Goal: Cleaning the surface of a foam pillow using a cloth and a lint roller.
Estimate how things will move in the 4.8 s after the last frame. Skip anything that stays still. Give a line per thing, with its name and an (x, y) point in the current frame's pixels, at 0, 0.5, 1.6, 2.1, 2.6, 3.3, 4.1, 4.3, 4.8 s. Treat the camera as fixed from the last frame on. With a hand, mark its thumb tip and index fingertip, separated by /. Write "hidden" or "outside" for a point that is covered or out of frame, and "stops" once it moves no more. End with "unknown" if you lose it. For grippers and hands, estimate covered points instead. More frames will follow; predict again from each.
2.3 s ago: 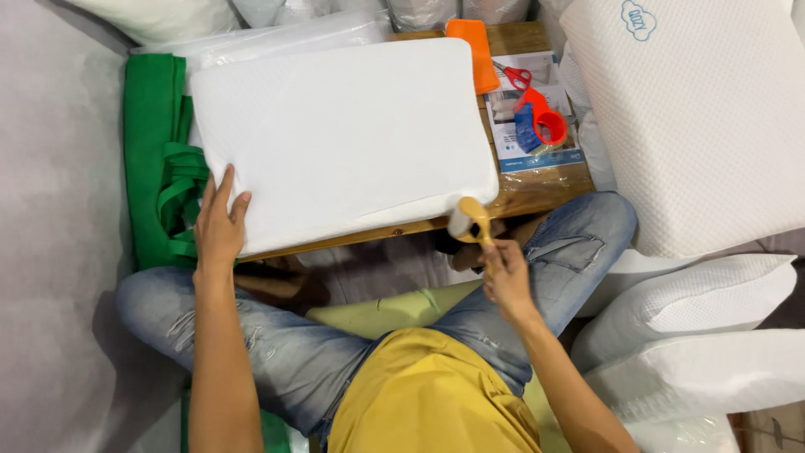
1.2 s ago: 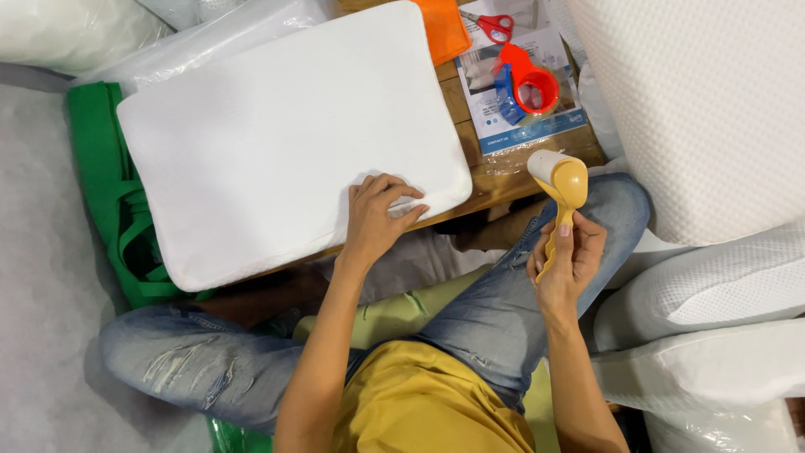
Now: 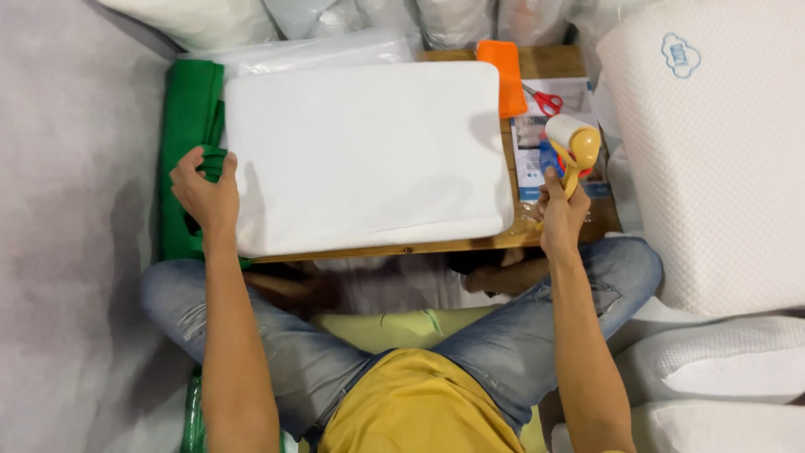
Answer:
white contoured foam pillow: (367, 155) (365, 158) (366, 173) (362, 172) (368, 172) (362, 172) (365, 169) (373, 165) (368, 173)
yellow-handled lint roller: (575, 148) (531, 92) (511, 190) (488, 243) (270, 258) (519, 247) (321, 216) (248, 228) (409, 220)
left hand: (234, 161)/(205, 154) (235, 163)/(227, 155) (238, 206)/(231, 194) (243, 207)/(240, 197) (247, 207)/(249, 197) (239, 213)/(240, 199) (214, 200)/(236, 197) (208, 200)/(237, 199) (252, 206)/(239, 207)
right hand: (548, 166)/(542, 183) (505, 123)/(507, 146) (515, 214)/(531, 204) (508, 264)/(514, 250) (295, 275)/(297, 263) (528, 268)/(540, 258) (343, 222)/(343, 208) (273, 233)/(273, 222) (432, 227)/(433, 212)

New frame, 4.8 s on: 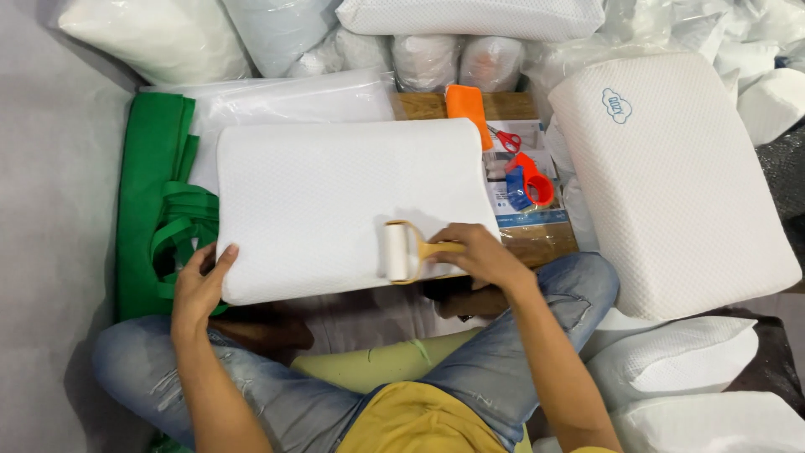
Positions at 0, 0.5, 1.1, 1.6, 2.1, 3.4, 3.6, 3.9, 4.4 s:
yellow-handled lint roller: (406, 252) (523, 214) (265, 208) (351, 205) (516, 172) (342, 171) (435, 163) (510, 127) (363, 133)
left hand: (238, 244)/(218, 246) (244, 236)/(220, 241) (183, 220)/(218, 240) (241, 233)/(223, 240) stops
right hand: (430, 258)/(428, 243) (546, 225)/(547, 212) (291, 212)/(290, 203) (376, 207)/(373, 195) (539, 177)/(540, 164) (368, 172)/(363, 158) (459, 163)/(456, 150) (533, 135)/(538, 121) (383, 128)/(384, 114)

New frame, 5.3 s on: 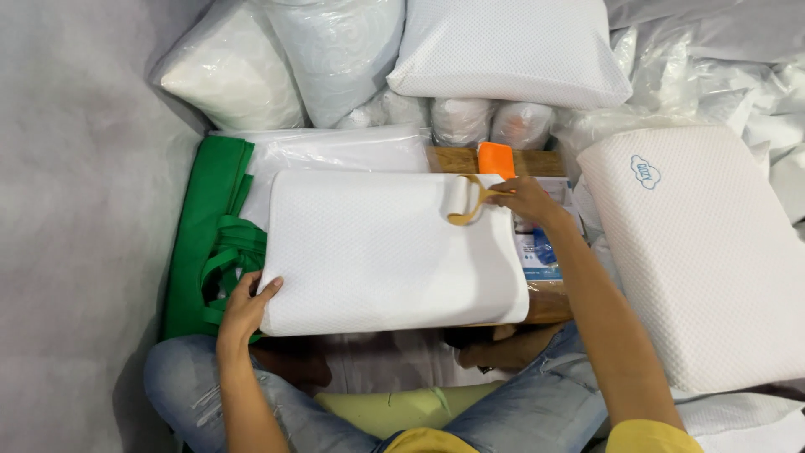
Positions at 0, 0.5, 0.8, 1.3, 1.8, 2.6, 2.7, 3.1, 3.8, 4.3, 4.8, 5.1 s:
white contoured foam pillow: (392, 252) (393, 256) (391, 258) (390, 261) (395, 316) (386, 336) (387, 338) (396, 337) (396, 335) (398, 339) (392, 340) (396, 352)
yellow-handled lint roller: (468, 199) (535, 254) (509, 248) (541, 304) (467, 452) (543, 377) (546, 391) (495, 344) (441, 236) (537, 404) (503, 290) (489, 287)
left hand: (283, 276)/(266, 275) (276, 266)/(256, 268) (286, 253)/(261, 257) (263, 265)/(253, 246) (324, 179)/(299, 179) (358, 202)/(352, 210) (359, 203)/(353, 210) (366, 204)/(359, 216) (364, 205)/(355, 217) (351, 205)/(354, 198) (293, 299)/(270, 302) (327, 332)/(286, 322)
right hand: (484, 199)/(486, 189) (521, 275)/(535, 282) (502, 263)/(509, 273) (502, 321)/(519, 311) (454, 449)/(457, 441) (552, 411)/(558, 416) (567, 417)/(564, 433) (519, 366)/(507, 364) (455, 249)/(455, 251) (573, 412)/(558, 420) (503, 317)/(496, 313) (466, 321)/(485, 322)

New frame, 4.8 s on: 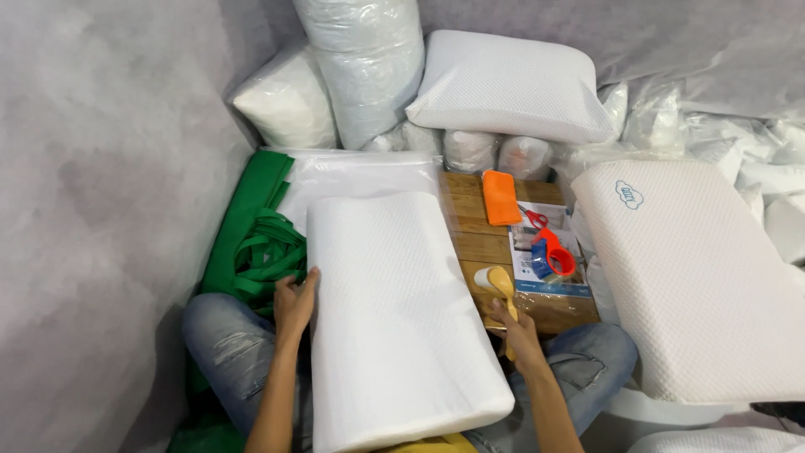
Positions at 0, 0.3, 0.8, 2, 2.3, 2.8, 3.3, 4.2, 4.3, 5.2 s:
white contoured foam pillow: (395, 318) (397, 323) (381, 283) (351, 330) (349, 326) (347, 333) (342, 333) (367, 331) (372, 316) (394, 232)
yellow-handled lint roller: (497, 282) (485, 278) (452, 323) (514, 343) (491, 315) (469, 253) (509, 352) (508, 255) (531, 248) (554, 245)
left hand: (314, 270)/(295, 278) (339, 284)/(306, 288) (373, 207)/(352, 192) (446, 244)/(419, 241) (442, 240)/(416, 245) (434, 239)/(414, 245) (421, 233)/(413, 235) (279, 303)/(226, 304) (275, 299)/(222, 287) (273, 265)/(260, 252)
right hand: (495, 303)/(491, 306) (462, 307)/(480, 311) (426, 354)/(452, 336) (532, 362)/(532, 369) (507, 329)/(508, 332) (478, 270)/(480, 269) (532, 369)/(535, 374) (480, 282)/(491, 281) (495, 277)/(509, 278) (518, 273)/(537, 268)

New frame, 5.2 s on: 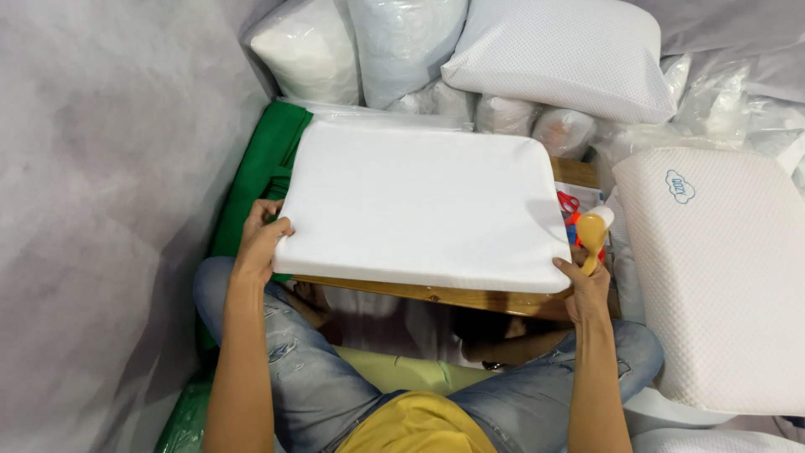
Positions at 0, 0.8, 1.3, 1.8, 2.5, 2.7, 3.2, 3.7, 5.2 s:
white contoured foam pillow: (423, 205) (401, 203) (400, 200) (403, 198) (403, 193) (402, 189) (412, 195) (412, 194) (404, 187)
yellow-handled lint roller: (594, 233) (534, 284) (334, 280) (450, 291) (498, 251) (410, 236) (391, 233) (576, 228) (570, 173)
left hand: (292, 231)/(279, 217) (299, 225)/(298, 216) (301, 229)/(302, 218) (296, 230)/(300, 220) (280, 214)/(297, 221) (265, 211)/(298, 218) (283, 215)/(294, 223) (309, 216)/(300, 216) (304, 216)/(302, 216)
right hand: (550, 259)/(571, 255) (542, 312)/(558, 310) (349, 306)/(362, 300) (458, 315)/(472, 315) (523, 262)/(524, 246) (431, 242)/(430, 228) (412, 238)/(410, 224) (596, 237)/(602, 225) (587, 177)/(591, 167)

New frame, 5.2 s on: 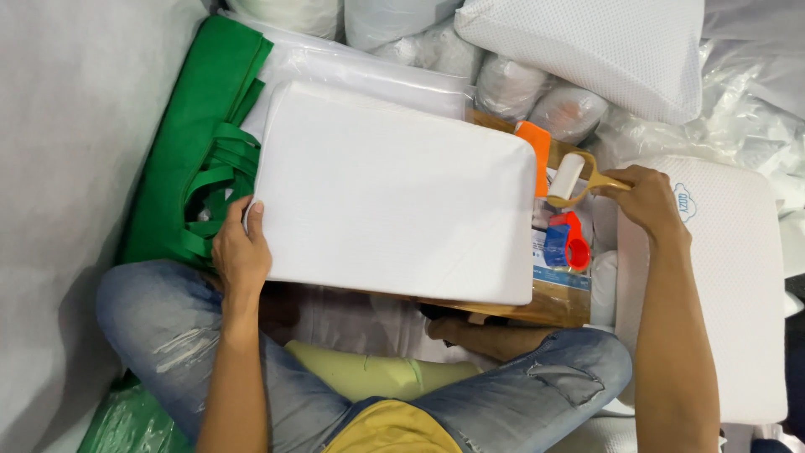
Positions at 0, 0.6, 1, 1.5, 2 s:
white contoured foam pillow: (395, 193) (386, 191) (378, 203) (387, 216) (425, 235)
yellow-handled lint roller: (575, 179) (376, 118) (258, 104) (298, 195) (467, 306)
left hand: (254, 206)/(251, 200) (255, 207)/(254, 199) (242, 208)/(246, 202) (270, 266)/(215, 224) (226, 225)/(214, 219)
right hand: (594, 189)/(599, 175) (399, 126)/(396, 111) (285, 115)/(287, 107) (303, 221)/(321, 217) (503, 331)/(498, 311)

